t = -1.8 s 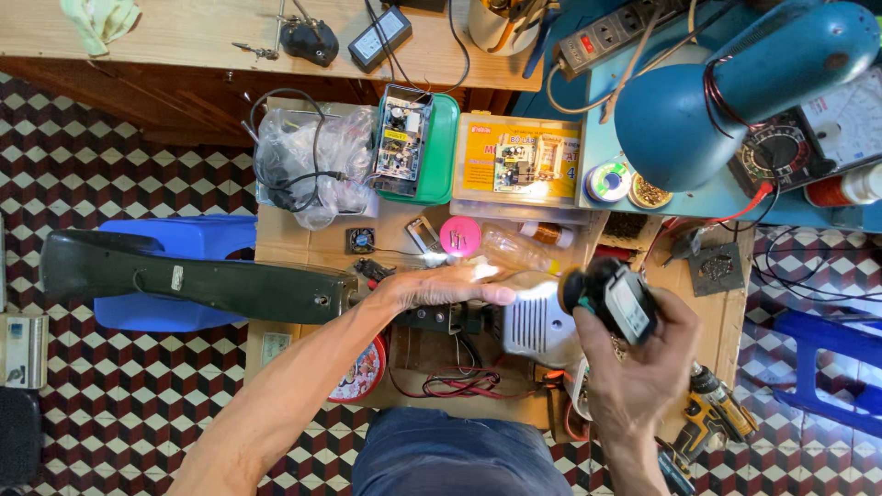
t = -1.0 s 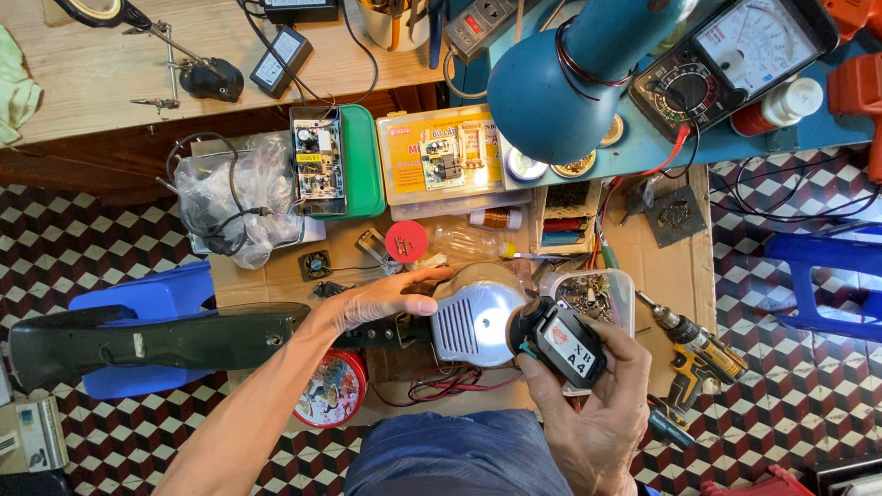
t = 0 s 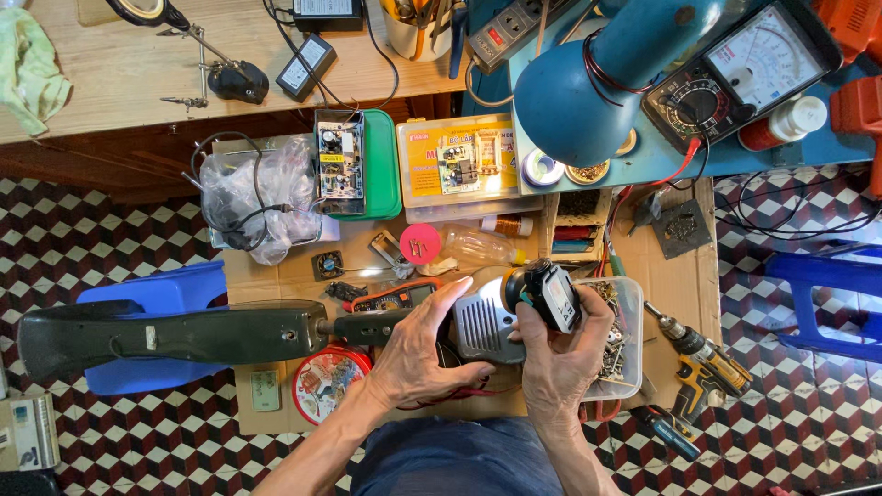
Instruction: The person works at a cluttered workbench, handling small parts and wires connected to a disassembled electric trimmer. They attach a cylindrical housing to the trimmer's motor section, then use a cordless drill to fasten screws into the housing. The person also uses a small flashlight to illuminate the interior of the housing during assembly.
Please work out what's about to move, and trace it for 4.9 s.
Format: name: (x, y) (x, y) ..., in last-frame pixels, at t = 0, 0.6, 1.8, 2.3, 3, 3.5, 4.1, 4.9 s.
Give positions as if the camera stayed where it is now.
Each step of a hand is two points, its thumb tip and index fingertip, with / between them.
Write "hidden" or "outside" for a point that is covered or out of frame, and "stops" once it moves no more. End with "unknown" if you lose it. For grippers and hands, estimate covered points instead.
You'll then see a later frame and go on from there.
small black flashlight with white label: (546, 296) (571, 353) (683, 363) (697, 361) (586, 306) stops
right hand: (524, 311)/(567, 290) (541, 366)/(607, 336) (662, 371)/(730, 361) (680, 372)/(737, 365) (595, 333)/(627, 319) (485, 349)/(495, 322) (551, 349)/(549, 343) (510, 334)/(515, 318)

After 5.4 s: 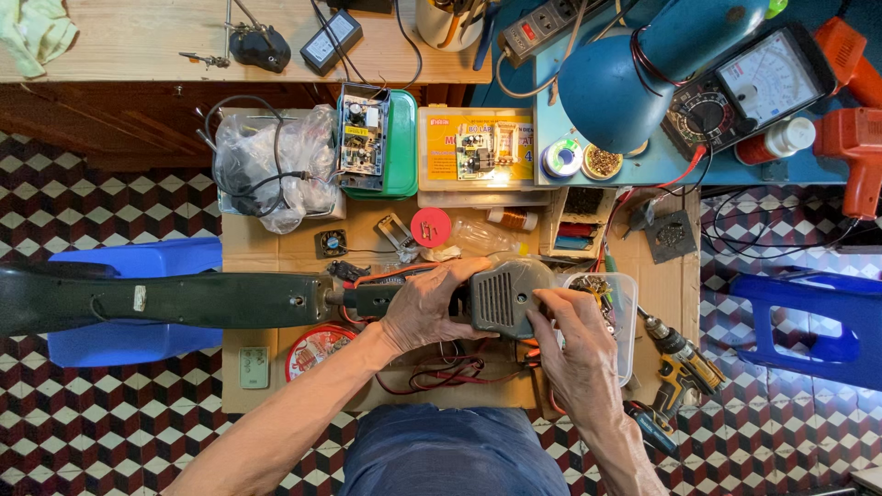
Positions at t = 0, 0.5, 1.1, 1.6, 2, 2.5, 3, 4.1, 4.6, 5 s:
dark green trimmer body with grey motor housing: (295, 300) (296, 296) (312, 266) (327, 266) (302, 286) (290, 295) stops
yellow and black cordless drill: (682, 362) (682, 362) (682, 362) (703, 355) (822, 444) (764, 390) (689, 410) (574, 338) (568, 328) (564, 321)
left hand: (489, 336)/(483, 261) (485, 331)/(480, 259) (478, 316)/(476, 244) (481, 323)/(482, 252) (484, 327)/(480, 257) (479, 333)/(478, 262) stops
right hand: (529, 317)/(537, 291) (626, 348)/(630, 337) (643, 387)/(649, 400) (659, 395)/(664, 395) (724, 407)/(742, 404) (726, 411)/(739, 394) (705, 437)/(704, 413) (659, 374)/(658, 371) (650, 371)/(612, 314) (645, 376)/(640, 347)

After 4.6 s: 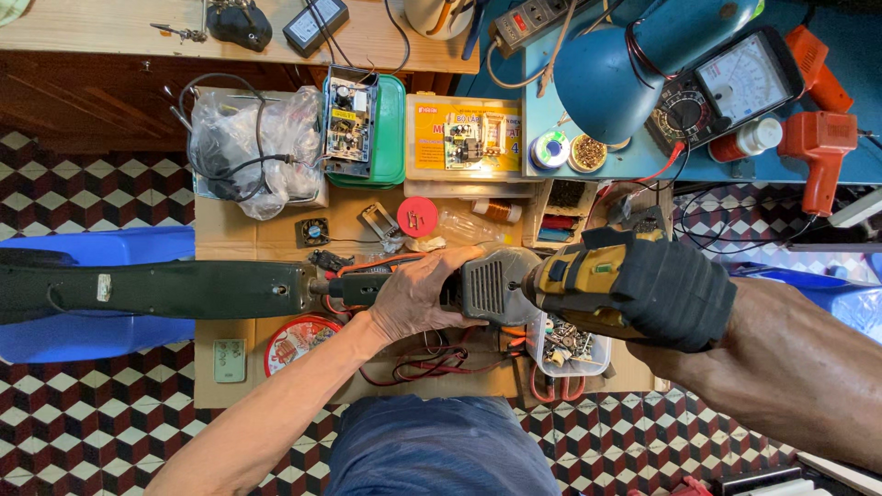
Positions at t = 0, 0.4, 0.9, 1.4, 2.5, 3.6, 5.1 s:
yellow and black cordless drill: (630, 288) (635, 282) (638, 292) (640, 291) (614, 306) (792, 429) (666, 319)
left hand: (479, 324)/(476, 250) (477, 325)/(475, 251) (477, 325)/(474, 249) (478, 325)/(475, 251) (480, 322)/(475, 249) (480, 322)/(474, 250) (410, 279)/(415, 277)
right hand: (648, 350)/(608, 299) (644, 355)/(635, 329) (655, 363)/(642, 338) (637, 349)/(615, 313) (650, 359)/(625, 333) (727, 463)/(743, 443) (652, 326)/(644, 313)

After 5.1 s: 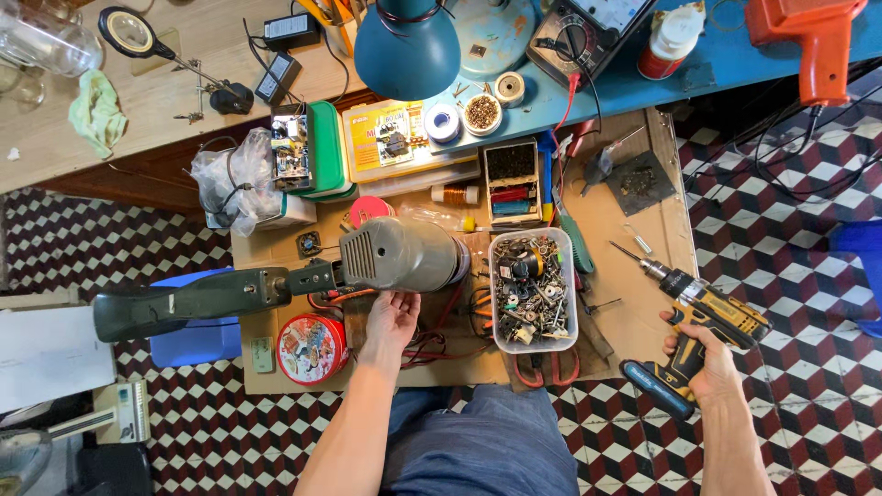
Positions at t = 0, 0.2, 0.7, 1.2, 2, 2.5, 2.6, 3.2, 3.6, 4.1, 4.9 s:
dark green trimmer body with grey motor housing: (273, 287) (277, 285) (254, 292) (231, 293) (276, 282) (299, 290) (295, 294) (246, 291) (255, 291) stops
yellow and black cordless drill: (706, 320) (693, 310) (685, 295) (696, 331) stops
left hand: (389, 282)/(396, 281) (392, 283)/(397, 281) (372, 288)/(388, 286) (342, 292)/(378, 280) (256, 367)/(284, 357) (249, 311)/(277, 315) (248, 319)/(280, 326) (237, 297)/(233, 291) (241, 296)/(236, 290) (247, 301)/(240, 298) (259, 314)/(236, 291)
right hand: (684, 328)/(678, 313) (673, 317)/(665, 312) (649, 303)/(674, 300) (353, 264)/(397, 217) (359, 300)/(361, 303) (367, 271)/(370, 271) (365, 276)/(370, 272) (373, 358)/(377, 354) (448, 414)/(448, 404) (562, 342)/(568, 333) (537, 318)/(537, 309)

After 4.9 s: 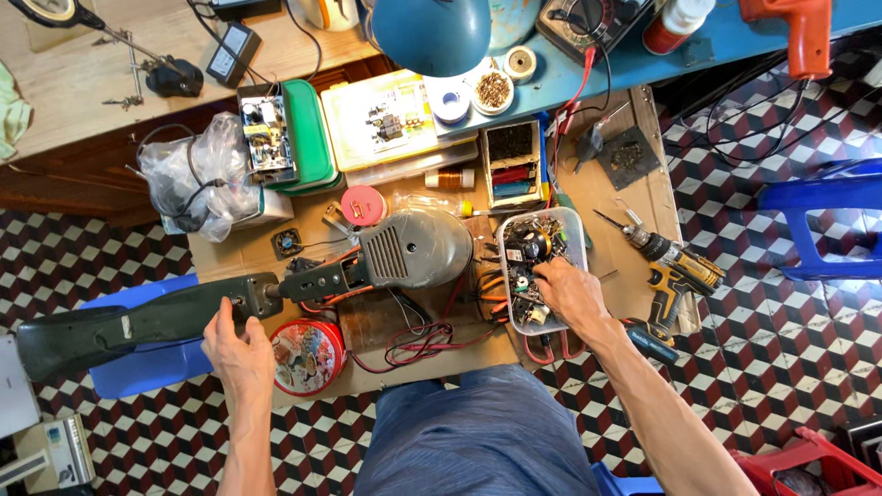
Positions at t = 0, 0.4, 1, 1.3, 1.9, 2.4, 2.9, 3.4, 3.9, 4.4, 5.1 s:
small black flashlight with white label: (526, 249) (526, 249) (526, 249) (526, 249) (526, 249) (526, 249) (526, 249) (534, 247) (588, 289) (574, 294) (560, 334)
left hand: (256, 321)/(224, 299) (321, 339)/(296, 317) (399, 333)/(389, 310) (413, 333)/(404, 311) (421, 336)/(412, 314) (421, 339)/(413, 318) (417, 343)/(408, 322) (463, 335)/(459, 313) (449, 344)/(446, 324) (284, 335)/(278, 325) (248, 304)/(241, 301)
right hand: (538, 280)/(537, 272) (543, 271)/(542, 266) (561, 281)/(559, 284) (546, 294)/(543, 283) (559, 287)/(552, 291) (555, 285)/(560, 285) (539, 263)/(539, 238) (522, 270)/(518, 240) (606, 277)/(596, 272) (593, 297)/(572, 283) (556, 343)/(557, 320)

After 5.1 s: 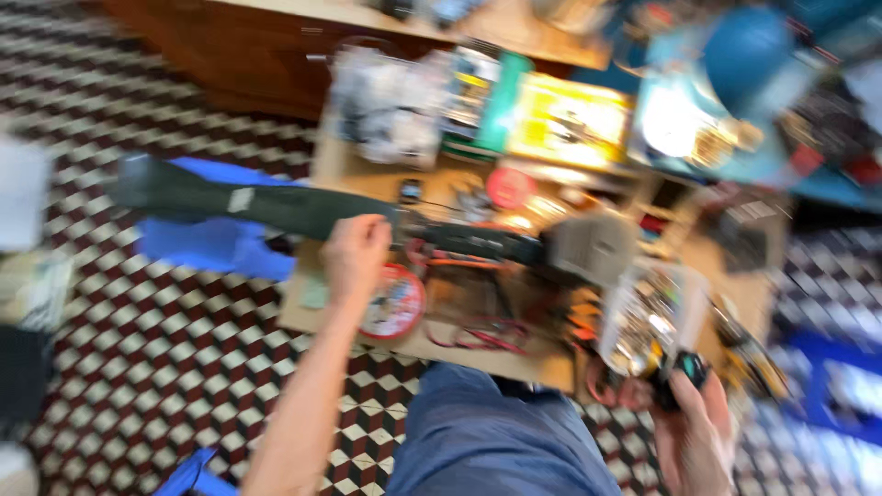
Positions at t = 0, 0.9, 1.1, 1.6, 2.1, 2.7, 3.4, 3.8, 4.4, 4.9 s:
small black flashlight with white label: (675, 379) (769, 354) (770, 347) (742, 326) (740, 315) (733, 324) (758, 330) (755, 338) (786, 346) (787, 345)
left hand: (382, 226)/(377, 220) (642, 375)/(636, 352) (633, 342)/(630, 314) (625, 341)/(607, 314) (634, 348)/(611, 314) (649, 364)/(615, 323) (615, 283)/(610, 283) (616, 283)/(612, 286) (651, 304)/(647, 298) (652, 304)/(650, 289)
right hand: (679, 387)/(675, 364) (744, 362)/(793, 327) (746, 356)/(794, 320) (726, 336)/(758, 303) (722, 321)/(758, 290) (718, 331)/(743, 299) (743, 334)/(772, 303) (740, 345)/(768, 314) (773, 345)/(804, 323) (768, 348)/(807, 325)

